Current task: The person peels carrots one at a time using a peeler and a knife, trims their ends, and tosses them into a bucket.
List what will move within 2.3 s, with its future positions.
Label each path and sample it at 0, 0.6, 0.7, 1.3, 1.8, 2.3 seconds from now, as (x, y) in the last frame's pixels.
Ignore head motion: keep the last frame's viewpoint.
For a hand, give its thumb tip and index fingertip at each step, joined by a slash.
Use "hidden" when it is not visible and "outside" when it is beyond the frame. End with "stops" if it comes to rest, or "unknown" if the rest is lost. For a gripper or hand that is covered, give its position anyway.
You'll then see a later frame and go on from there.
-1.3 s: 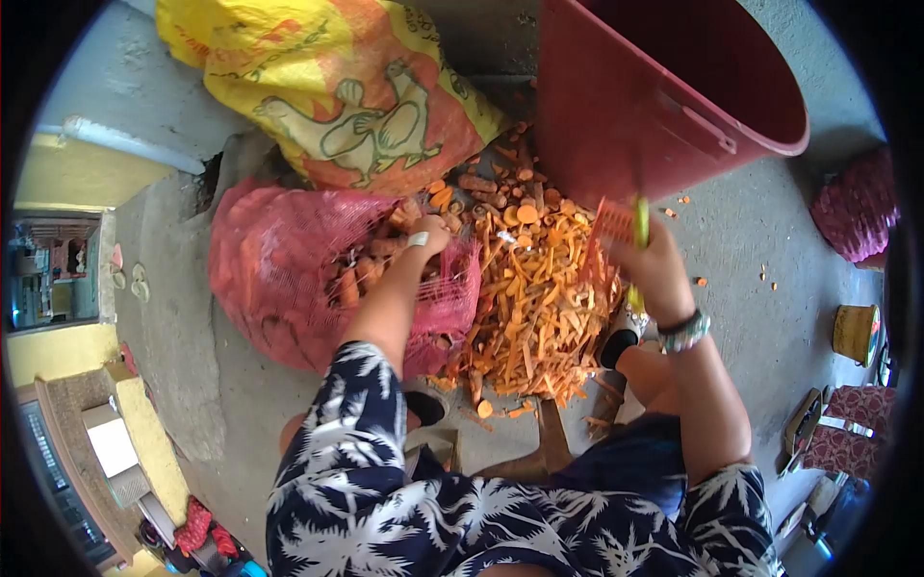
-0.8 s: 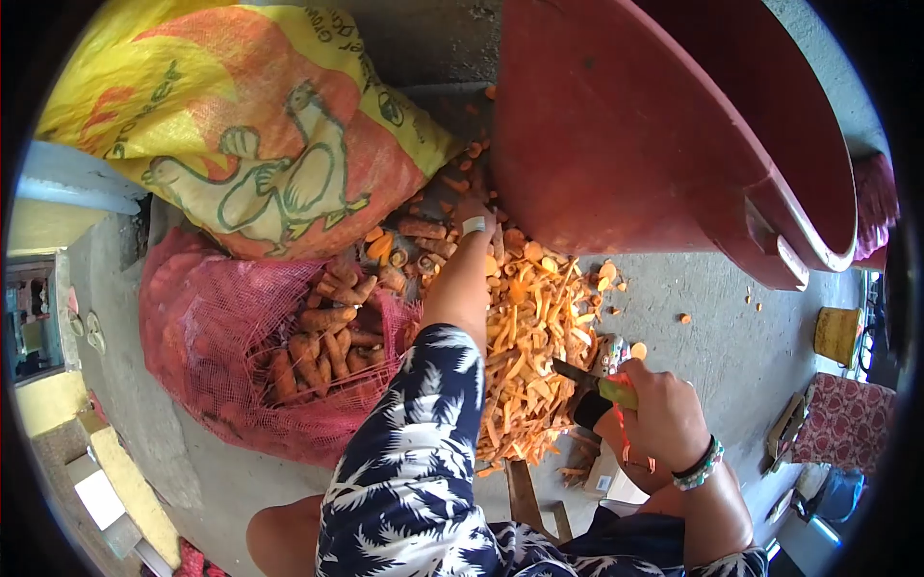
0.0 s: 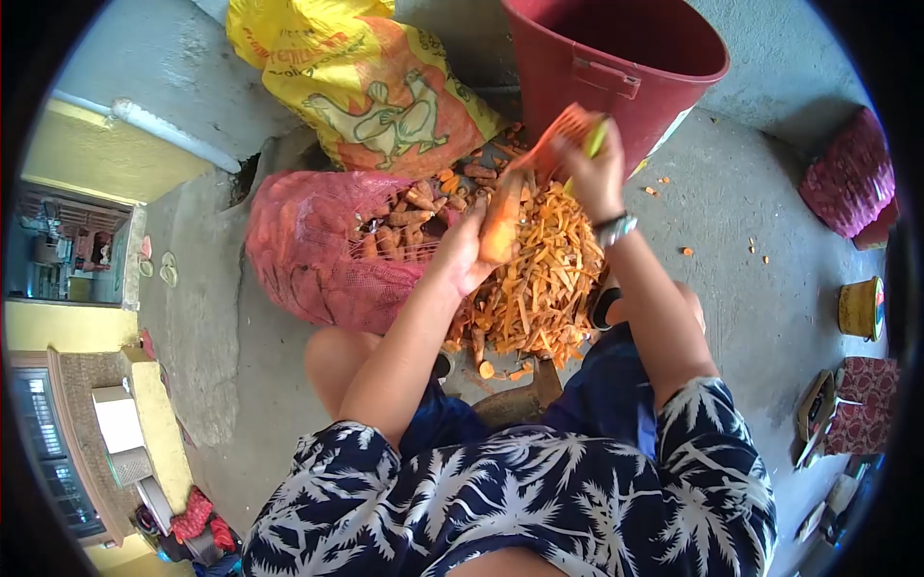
large carrot: (501, 219) (466, 222) (471, 231) (461, 221) (475, 229) (476, 239)
orange plastic peeler: (554, 141) (511, 171) (507, 166) (533, 142) (503, 174) (550, 125)
knife with yellow-green handle: (593, 141) (558, 163) (552, 156) (586, 130) (543, 154) (598, 116)
left hand: (473, 201)/(503, 203) (447, 207)/(475, 211) (450, 208)/(481, 212) (440, 204)/(470, 203) (453, 208)/(482, 212) (458, 218)/(487, 223)
right hand: (557, 137)/(578, 124) (509, 178)/(526, 152) (509, 168)/(525, 144) (540, 141)/(556, 119) (505, 176)/(513, 150) (560, 119)/(573, 103)

